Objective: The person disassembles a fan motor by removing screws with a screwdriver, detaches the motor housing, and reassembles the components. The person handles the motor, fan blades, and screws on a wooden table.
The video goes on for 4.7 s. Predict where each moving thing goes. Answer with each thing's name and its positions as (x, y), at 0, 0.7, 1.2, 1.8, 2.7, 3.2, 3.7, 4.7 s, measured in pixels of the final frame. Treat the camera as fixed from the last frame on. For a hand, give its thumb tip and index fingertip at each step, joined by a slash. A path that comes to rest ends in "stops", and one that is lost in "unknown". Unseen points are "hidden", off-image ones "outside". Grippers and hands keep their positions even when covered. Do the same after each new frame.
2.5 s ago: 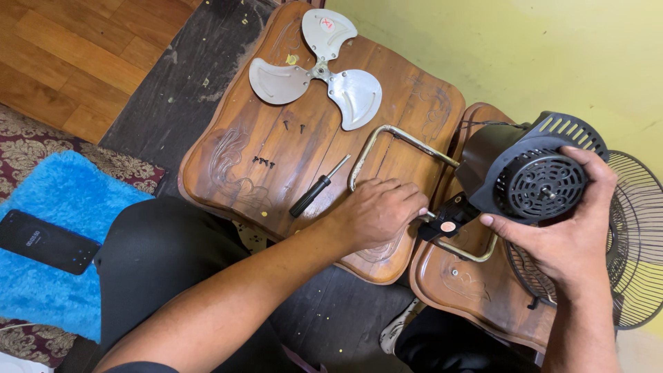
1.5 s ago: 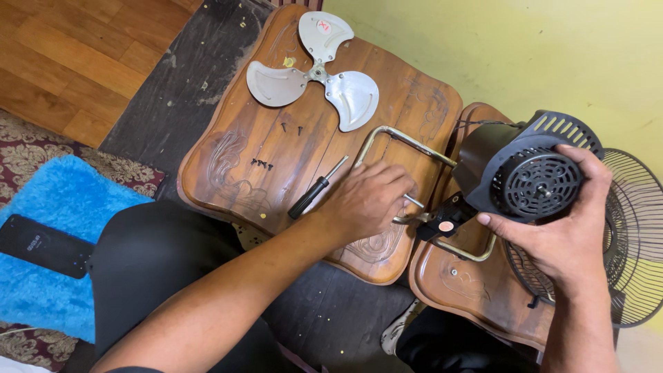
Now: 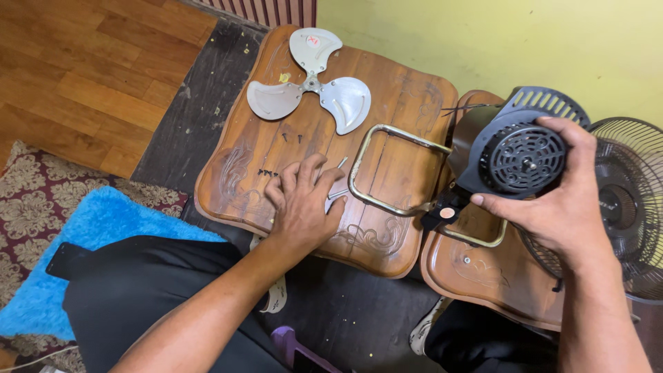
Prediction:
black fan motor housing: (510, 153) (506, 155) (502, 158) (506, 152) (500, 154) (508, 141) (535, 137) (565, 171)
left hand: (343, 203)/(341, 177) (446, 142)/(443, 123) (467, 138)/(463, 116) (465, 164)/(465, 110) (465, 160)/(466, 112) (472, 151)/(474, 95) (469, 111)/(478, 82) (443, 109)/(461, 91)
right hand: (476, 199)/(546, 121) (477, 203)/(537, 122) (478, 209)/(537, 127) (519, 203)/(572, 119) (448, 196)/(433, 193) (455, 190)/(442, 187) (487, 190)/(471, 182) (570, 224)/(516, 218)

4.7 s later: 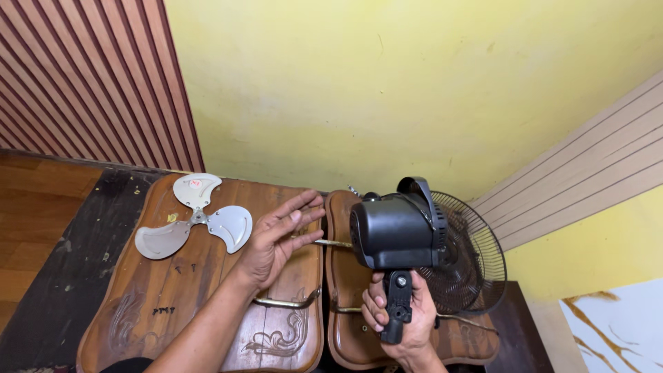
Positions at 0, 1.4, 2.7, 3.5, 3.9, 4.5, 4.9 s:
black fan motor housing: (397, 233) (359, 252) (355, 255) (367, 264) stops
left hand: (297, 214)/(312, 194) (344, 264)/(331, 213) (333, 256)/(333, 217) (334, 242)/(358, 258) stops
right hand: (415, 270)/(378, 278) (352, 300)/(345, 302) (400, 265)/(396, 235) (410, 234)/(403, 252) (409, 233)/(400, 252) (403, 235)/(398, 252) (401, 231)/(395, 252)

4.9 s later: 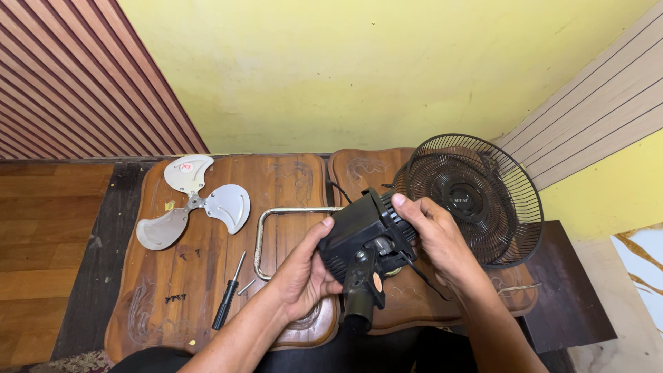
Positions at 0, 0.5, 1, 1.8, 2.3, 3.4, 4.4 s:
black fan motor housing: (366, 238) (370, 235) (363, 237) (358, 236) (351, 225) (350, 223) (350, 211)
left hand: (327, 219)/(358, 234) (328, 217)/(361, 242) (323, 217)/(357, 243) (322, 220)/(353, 237) (314, 215)/(343, 222) (314, 221)/(323, 203) (324, 247)/(308, 185)
right hand: (402, 197)/(400, 219) (401, 184)/(379, 212) (387, 193)/(390, 219) (381, 200)/(392, 214) (390, 213)/(389, 193) (383, 236)/(391, 186) (358, 258)/(405, 195)

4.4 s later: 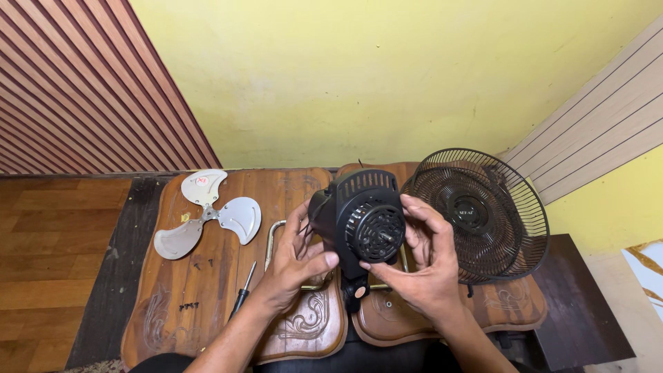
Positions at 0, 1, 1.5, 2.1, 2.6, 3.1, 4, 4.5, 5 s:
black fan motor housing: (357, 222) (341, 228) (337, 230) (348, 249) (358, 250) (363, 255) (369, 238) (367, 234) (382, 236)
left hand: (333, 256)/(317, 198) (310, 242)/(333, 232) (298, 240)/(326, 229) (284, 230)/(320, 231) (309, 239)/(321, 226) (310, 240)/(320, 236) (324, 233)/(354, 234) (323, 227)/(343, 208) (344, 238)/(339, 207)
right hand: (366, 267)/(409, 206) (383, 226)/(382, 197) (378, 233)/(378, 206) (358, 314)/(394, 201) (370, 306)/(406, 195) (366, 296)/(414, 210) (409, 220)/(394, 220) (414, 220)/(381, 221) (423, 218)/(389, 220)

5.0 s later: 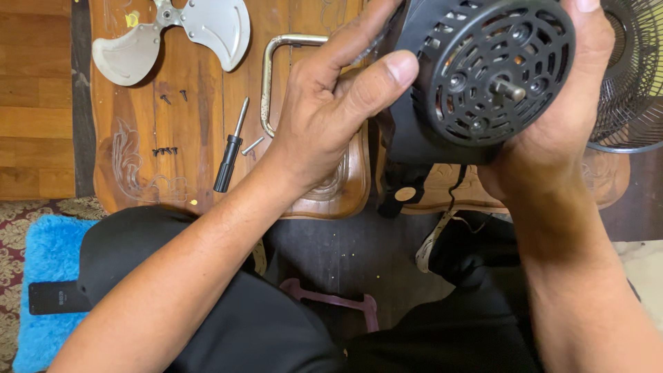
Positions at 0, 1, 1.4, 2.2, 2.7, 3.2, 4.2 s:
black fan motor housing: (477, 78) (473, 73) (474, 65) (448, 50) (452, 55) (457, 51) (471, 46)
left hand: (399, 75)/(394, 3) (390, 57)/outside (389, 66)/outside (365, 38)/outside (372, 73)/outside (384, 101)/outside (374, 95)/outside
right hand: (593, 37)/(494, 44) (581, 36)/(493, 24) (587, 52)/outside (572, 43)/(472, 12) (550, 57)/(489, 25) (571, 58)/(495, 27) (575, 63)/(530, 46)

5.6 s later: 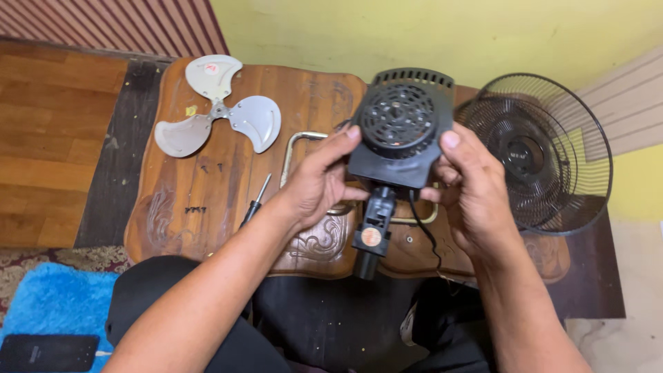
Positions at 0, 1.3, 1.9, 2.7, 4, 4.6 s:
black fan motor housing: (401, 130) (404, 143) (411, 187) (430, 250) (418, 220) (363, 193)
left hand: (353, 131)/(377, 122) (368, 172)/(368, 112) (378, 240)/(379, 125) (382, 298)/(412, 180) (388, 292)/(384, 135) (325, 234)/(357, 168)
right hand: (451, 138)/(429, 123) (455, 154)/(433, 117) (459, 213)/(475, 139) (469, 330)/(509, 249) (450, 272)/(515, 206) (471, 243)/(503, 165)

